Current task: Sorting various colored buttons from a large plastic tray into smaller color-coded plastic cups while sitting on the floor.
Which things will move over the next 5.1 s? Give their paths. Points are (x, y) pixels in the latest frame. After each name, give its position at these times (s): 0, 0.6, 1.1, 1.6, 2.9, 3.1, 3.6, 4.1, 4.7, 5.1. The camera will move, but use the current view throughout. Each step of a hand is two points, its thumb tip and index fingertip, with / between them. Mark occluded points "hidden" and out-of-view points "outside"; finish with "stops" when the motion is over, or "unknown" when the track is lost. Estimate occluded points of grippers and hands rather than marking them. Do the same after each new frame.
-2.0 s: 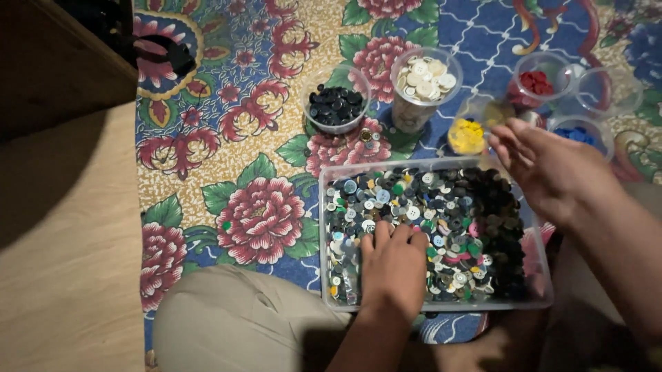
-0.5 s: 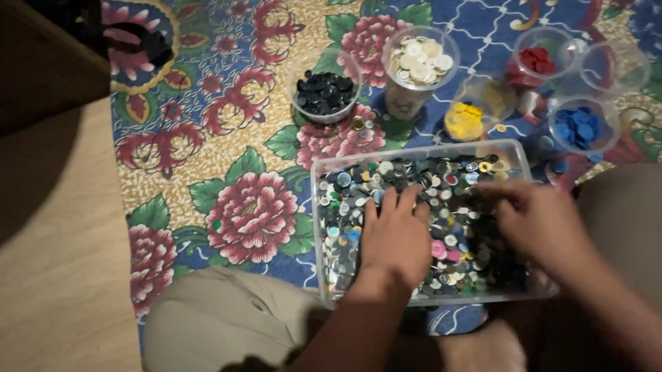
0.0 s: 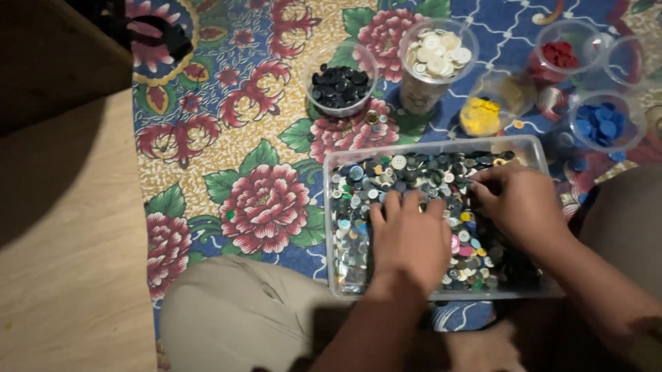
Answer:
pink button: (454, 245) hidden hidden hidden (445, 231) (481, 203) (466, 183) stops
left hand: (443, 223)/(435, 208) (465, 238)/(463, 213) (457, 244)/(458, 218) (451, 256)/(458, 239) (404, 234)/(403, 213) (413, 237)/(417, 214) (438, 221)/(433, 226) (450, 248)/(443, 254) (437, 243)/(429, 243) (431, 243)/(422, 244)
right hand: (480, 191)/(484, 183) (505, 220)/(505, 221) (482, 232)/(473, 239) (472, 244)/(453, 251) (445, 237)/(446, 226) (489, 215)/(488, 206) (465, 239)/(463, 220) (486, 230)/(485, 227) (496, 239)/(489, 238) (500, 237)/(492, 236)

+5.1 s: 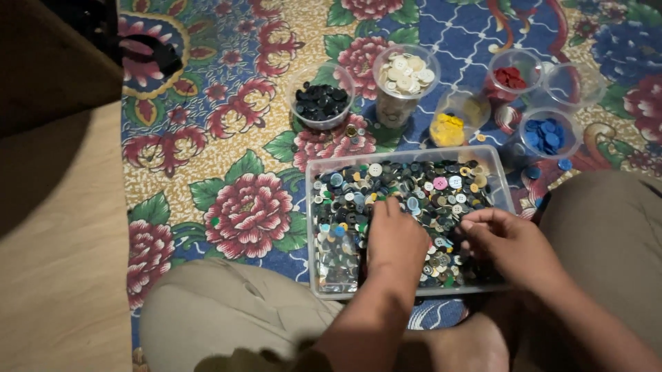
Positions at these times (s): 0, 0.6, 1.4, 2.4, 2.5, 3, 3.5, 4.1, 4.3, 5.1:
left hand: (409, 236)/(401, 239) (431, 218)/(434, 217) (398, 230)/(395, 217) (391, 246)/(397, 236) (392, 247)/(398, 235) (366, 238)/(376, 224) (371, 219)/(347, 188) (368, 197)/(335, 175) (391, 186)/(354, 165) (406, 244)/(402, 238)
right hand: (469, 226)/(462, 227) (453, 220)/(437, 216) (484, 215)/(464, 204) (525, 106)/(507, 106) (488, 186)/(482, 158) (390, 251)/(385, 217) (416, 209)/(421, 177) (450, 201)/(439, 171) (400, 184)/(398, 171) (510, 239)/(471, 241)

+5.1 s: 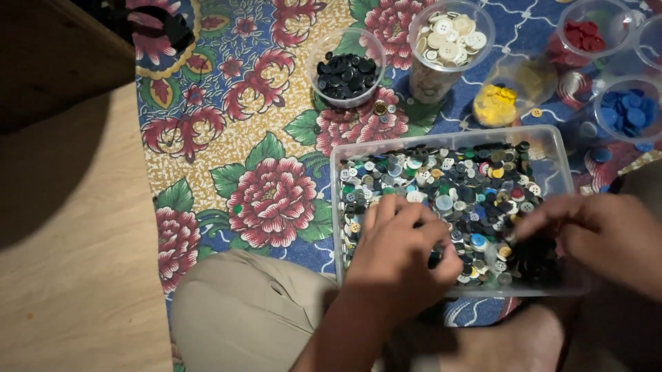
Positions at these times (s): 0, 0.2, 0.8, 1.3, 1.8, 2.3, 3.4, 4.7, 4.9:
left hand: (447, 251)/(441, 244) (442, 276)/(421, 290) (441, 210)/(439, 172) (444, 257)/(447, 227) (442, 216)/(442, 192) (503, 186)/(508, 174) (513, 168)/(520, 164) (462, 236)/(453, 218) (461, 240)/(454, 221)
right hand: (577, 240)/(525, 238) (520, 281)/(497, 286) (555, 204)/(526, 168) (527, 233)/(494, 202) (516, 212)/(516, 199) (552, 226)/(542, 202) (518, 227)/(507, 209) (574, 104)/(563, 93) (564, 184)/(550, 170)

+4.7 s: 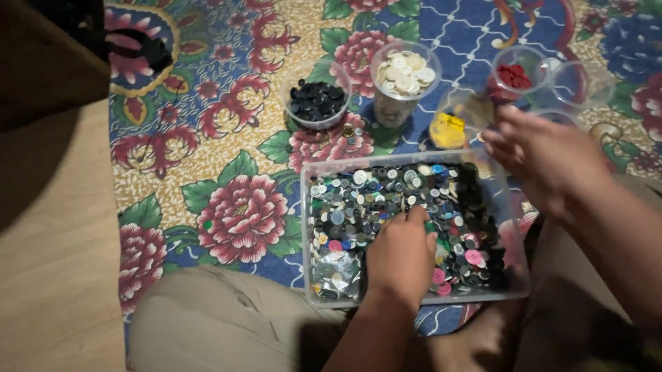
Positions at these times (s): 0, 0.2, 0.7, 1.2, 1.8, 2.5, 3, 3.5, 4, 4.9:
left hand: (428, 239)/(421, 223) (428, 242)/(422, 225) (384, 231)/(390, 219) (459, 204)/(461, 195) (455, 186)/(453, 178) (414, 208)/(411, 185) (427, 211)/(426, 191) (396, 227)/(397, 210) (393, 261)/(405, 244) (379, 269)/(383, 268)
right hand: (512, 123)/(504, 115) (509, 191)/(498, 180) (488, 240)/(460, 225) (507, 227)/(488, 214) (491, 238)/(468, 227) (536, 123)/(525, 117) (549, 76)/(536, 85) (436, 257)/(418, 224) (489, 251)/(446, 227) (413, 288)/(404, 271)

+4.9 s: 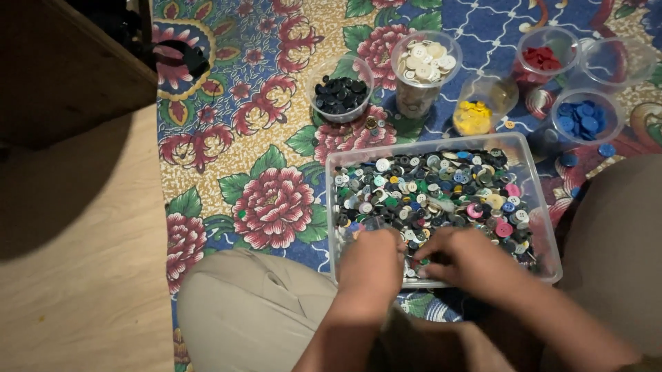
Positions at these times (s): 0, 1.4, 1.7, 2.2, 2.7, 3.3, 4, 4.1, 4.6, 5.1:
left hand: (393, 257)/(398, 256) (408, 260)/(418, 249) (406, 237)/(409, 224) (405, 223)/(407, 223) (435, 229)/(438, 225) (417, 228)/(412, 234) (486, 126)/(485, 127) (483, 127)/(471, 115) (446, 185)/(438, 156) (410, 235)/(377, 190)
right hand: (428, 276)/(419, 260) (465, 238)/(450, 229) (474, 228)/(458, 229) (474, 225)/(459, 223) (486, 218)/(461, 205) (487, 227)/(468, 208) (498, 216)/(480, 201) (511, 203)/(496, 194) (584, 47)/(572, 48) (459, 247)/(448, 202)

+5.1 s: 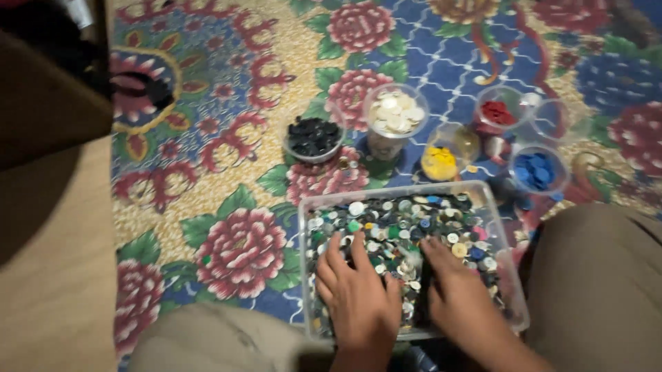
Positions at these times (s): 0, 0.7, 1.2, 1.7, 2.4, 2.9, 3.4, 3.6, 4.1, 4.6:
left hand: (390, 280)/(356, 234) (423, 305)/(420, 280) (391, 310)/(394, 290) (411, 280)/(425, 258) (434, 232)/(440, 214) (442, 228)/(442, 223) (439, 228)/(437, 220) (443, 223)/(438, 228) (422, 247)/(424, 242) (421, 231)/(410, 214)
right hand: (438, 290)/(425, 244) (479, 310)/(448, 303) (449, 244)/(450, 234) (490, 230)/(480, 218) (494, 238)/(482, 220) (490, 260)/(473, 245) (496, 266)/(479, 250) (498, 266)/(479, 251) (498, 153)/(484, 152) (484, 216)/(467, 209)

